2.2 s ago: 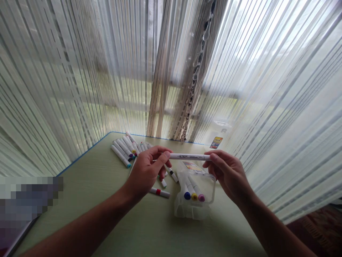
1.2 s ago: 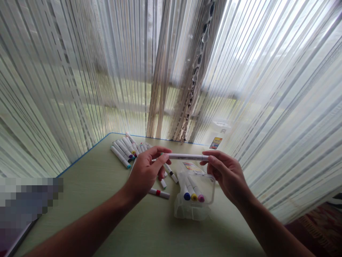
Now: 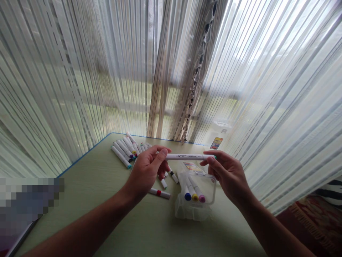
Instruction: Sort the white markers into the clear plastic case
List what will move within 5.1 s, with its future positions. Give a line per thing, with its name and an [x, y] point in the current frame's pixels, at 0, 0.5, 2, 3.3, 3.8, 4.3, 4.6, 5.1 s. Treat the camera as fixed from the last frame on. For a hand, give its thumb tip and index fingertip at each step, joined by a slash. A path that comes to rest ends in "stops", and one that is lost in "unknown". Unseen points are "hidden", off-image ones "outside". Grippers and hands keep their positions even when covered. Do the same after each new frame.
white marker with green ends: [189, 157] [191, 159] [191, 157] [193, 160] [184, 164] [187, 162] [193, 163] [191, 167]
left hand: [169, 150]/[171, 153] [173, 153]/[172, 156] [176, 158]/[175, 155] [177, 162]/[175, 160] [183, 163]/[178, 159] [183, 168]/[178, 163] [183, 168]/[179, 163] [180, 165]/[175, 164]
right hand: [207, 158]/[203, 154] [212, 155]/[208, 166] [209, 156]/[207, 155] [211, 161]/[211, 158] [211, 173]/[211, 168] [209, 161]/[205, 159] [206, 160]/[203, 159] [209, 169]/[209, 168]

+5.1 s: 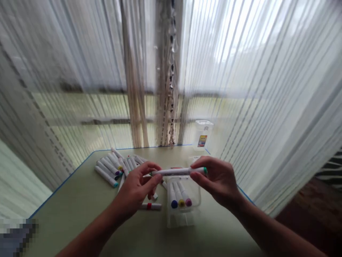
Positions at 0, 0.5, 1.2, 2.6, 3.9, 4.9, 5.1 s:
white marker with green ends: [179, 172] [177, 166] [193, 179] [192, 194] stops
white marker with pale ends: hidden hidden hidden [145, 163] [145, 163] [154, 148] [167, 131]
left hand: [165, 174]/[161, 173] [166, 171]/[161, 170] [158, 169]/[160, 174] [163, 177]/[164, 182] [145, 172]/[148, 173] [146, 172]/[149, 172] [146, 168]/[148, 164]
right hand: [190, 173]/[191, 172] [195, 167]/[191, 163] [219, 181]/[214, 174] [195, 210]/[194, 203] [169, 160]/[170, 164] [164, 149]/[167, 152] [179, 139]/[182, 144]

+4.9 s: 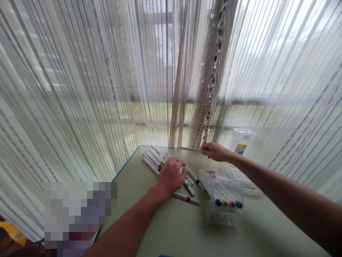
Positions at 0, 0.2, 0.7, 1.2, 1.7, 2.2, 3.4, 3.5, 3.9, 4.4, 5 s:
white marker with pale ends: [192, 149] [210, 135] [225, 152] [228, 166] [225, 168] [224, 169] [225, 172] stops
left hand: [185, 168]/[187, 169] [186, 165]/[187, 162] [189, 158]/[189, 151] [200, 166]/[199, 163] [203, 167]/[204, 167] [205, 169]/[203, 168] [208, 172]/[207, 172] stops
right hand: [199, 152]/[201, 154] [219, 144]/[219, 149] [242, 162]/[237, 159] [241, 170]/[235, 166] [240, 172]/[234, 169] [241, 172]/[235, 169] [236, 178]/[233, 173] stops

